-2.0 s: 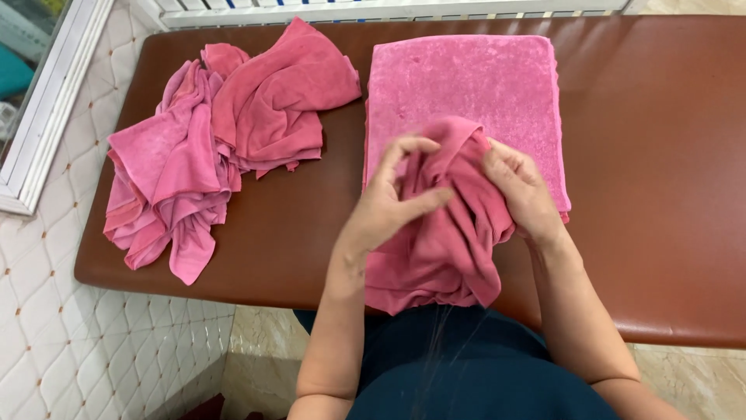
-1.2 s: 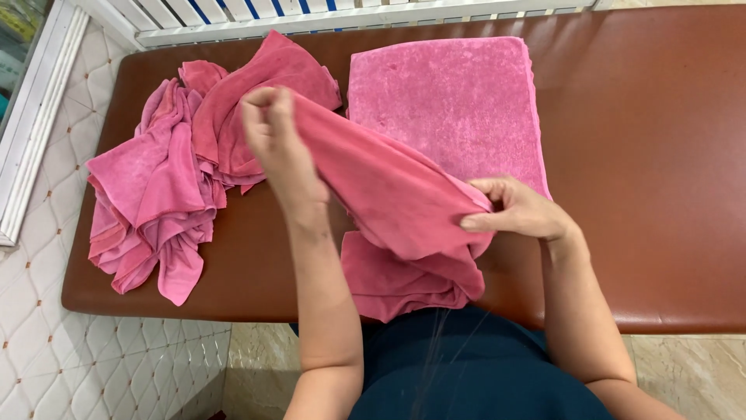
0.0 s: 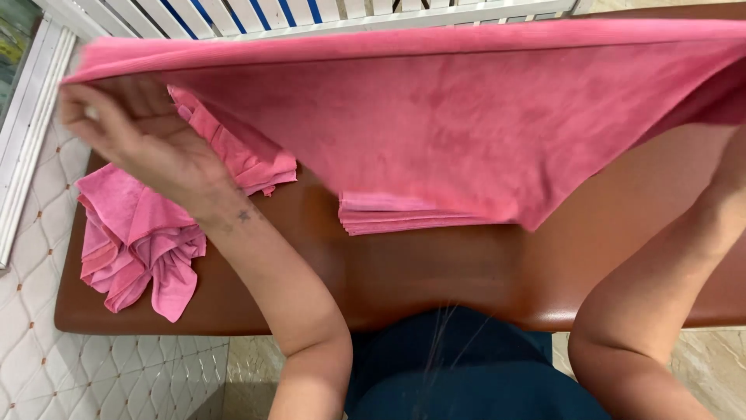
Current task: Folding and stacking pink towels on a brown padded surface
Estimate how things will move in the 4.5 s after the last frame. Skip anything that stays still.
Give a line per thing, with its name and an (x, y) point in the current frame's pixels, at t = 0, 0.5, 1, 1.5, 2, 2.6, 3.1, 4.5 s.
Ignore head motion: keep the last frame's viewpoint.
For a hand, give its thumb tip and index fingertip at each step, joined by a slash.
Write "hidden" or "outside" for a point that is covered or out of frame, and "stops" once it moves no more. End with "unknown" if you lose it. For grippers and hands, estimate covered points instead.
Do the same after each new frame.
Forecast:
coral pink towel: (431, 111) (441, 158) (444, 165) (444, 166) (452, 171) (452, 171) (447, 170) (453, 155)
left hand: (84, 94)/(83, 81) (224, 144)/(224, 136) (451, 155)/(437, 116) (455, 155)/(451, 135) (450, 163)/(435, 127) (446, 176)/(438, 127) (435, 166)/(429, 142) (439, 167)/(445, 148)
right hand: (721, 64)/(719, 63) (656, 109)/(663, 110) (481, 152)/(481, 141) (460, 170)/(460, 146) (463, 168)/(465, 133) (473, 157)/(475, 128) (464, 166)/(462, 149) (482, 127)/(483, 123)

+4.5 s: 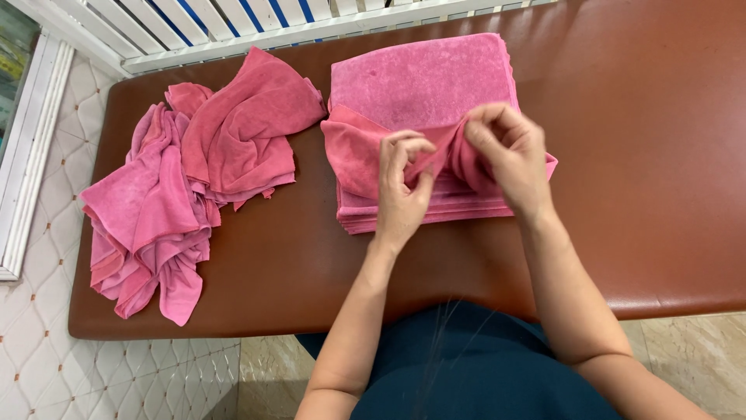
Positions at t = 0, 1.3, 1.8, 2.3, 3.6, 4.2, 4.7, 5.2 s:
coral pink towel: (443, 152) (571, 73) (458, 130) (429, 183) (418, 177) (428, 185) (423, 178) (419, 181)
left hand: (430, 165)/(435, 145) (428, 93)/(420, 89) (312, 158)/(291, 163) (437, 129)/(427, 106) (378, 143)/(378, 140) (433, 154)/(432, 151) (398, 132)/(406, 136) (399, 140)/(406, 144)

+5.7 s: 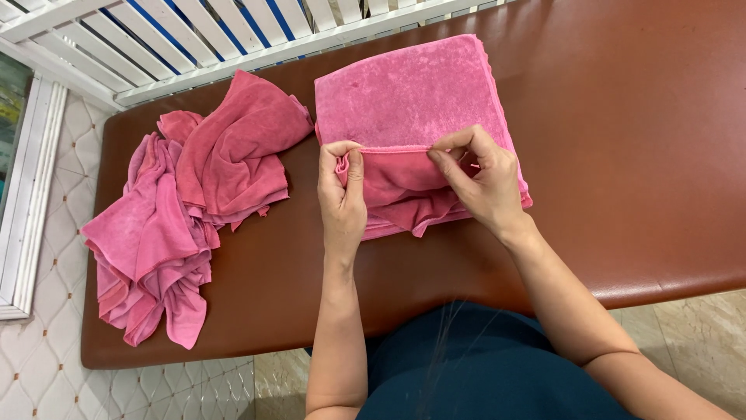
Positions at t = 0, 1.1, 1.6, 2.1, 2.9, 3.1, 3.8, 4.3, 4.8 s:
coral pink towel: (402, 187) (398, 181) (389, 177) (395, 174) (395, 176) (396, 177) (398, 195) (403, 200) (386, 195)
left hand: (355, 151)/(363, 149) (373, 143)/(378, 141) (345, 134)/(351, 134) (377, 115)/(371, 117) (379, 121)/(361, 138) (383, 132)/(363, 147) (369, 154)/(356, 156) (395, 168)/(383, 181) (376, 150)/(363, 178)
right hand: (432, 151)/(435, 147) (415, 182)/(420, 177) (416, 194)/(419, 188) (445, 194)/(423, 197) (423, 182)/(431, 178) (407, 187)/(426, 172) (437, 181)/(432, 170) (437, 177)/(434, 167) (420, 212)/(410, 192)

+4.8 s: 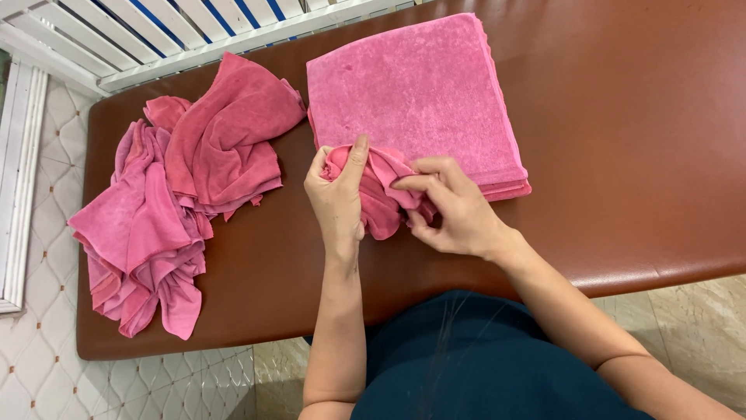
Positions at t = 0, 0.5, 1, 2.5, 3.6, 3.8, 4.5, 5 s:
coral pink towel: (379, 187) (394, 195) (399, 197) (407, 166) (405, 73) (403, 92) (412, 104) (409, 93)
left hand: (368, 140)/(355, 169) (383, 168)/(367, 152) (418, 165)/(415, 155) (313, 183)/(299, 185) (173, 51)/(137, 62) (212, 58)/(174, 55) (307, 49)/(301, 40) (305, 34)/(292, 18)
right hand: (415, 204)/(404, 184) (419, 167)/(419, 160) (431, 156)/(431, 149) (520, 66)/(532, 65) outside outside outside outside

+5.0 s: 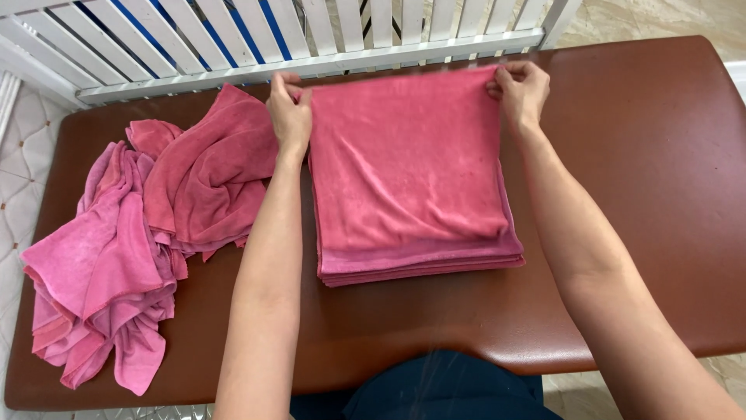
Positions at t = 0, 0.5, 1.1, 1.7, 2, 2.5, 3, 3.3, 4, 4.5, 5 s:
coral pink towel: (408, 160) (406, 163) (407, 175) (409, 185) (408, 182) (401, 164) (329, 96) (401, 179) (403, 198) (405, 203) (410, 207)
left hand: (308, 93)/(298, 78) (314, 185)/(301, 183) (340, 253)/(327, 255) (323, 263)/(314, 255) (308, 251)/(288, 231) (288, 187)/(268, 173) (207, 80)/(178, 79) (300, 242)/(279, 232) (317, 280)/(296, 264) (309, 287)/(280, 263) (299, 212)/(296, 204)
right hand: (497, 69)/(501, 66) (517, 147)/(514, 142) (496, 238)/(502, 236) (518, 237)/(519, 229) (524, 237)/(529, 220) (530, 165)/(536, 146) (580, 95)/(584, 92) (523, 219)/(529, 206) (519, 250)/(529, 228) (519, 255)/(525, 235) (530, 190)/(529, 191)

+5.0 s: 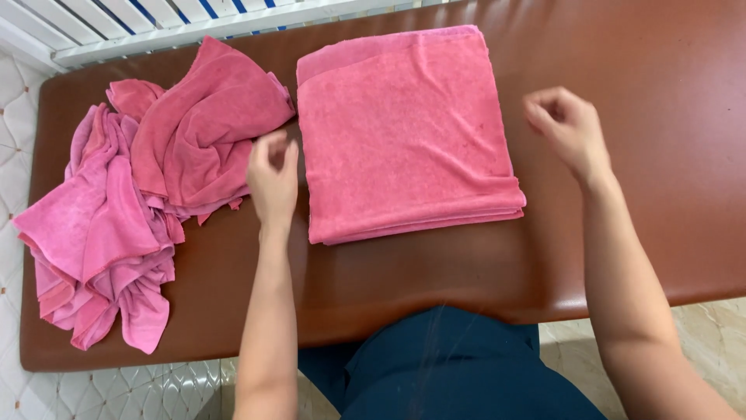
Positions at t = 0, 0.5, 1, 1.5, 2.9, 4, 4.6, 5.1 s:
coral pink towel: (406, 138) (405, 137) (405, 135) (402, 116) (404, 134) (409, 143) (409, 143) (410, 136)
left hand: (292, 145)/(288, 138) (328, 90)/(318, 75) (316, 80)/(312, 69) (308, 42)/(298, 43) (326, 233)/(320, 235) (310, 235)/(295, 220) (407, 190)/(383, 156) (404, 164)/(392, 133)
right hand: (528, 112)/(528, 114) (456, 47)/(443, 33) (467, 45)/(465, 38) (462, 13)/(467, 16) (511, 197)/(516, 192) (541, 211)/(544, 195) (427, 167)/(436, 134) (493, 102)/(501, 96)

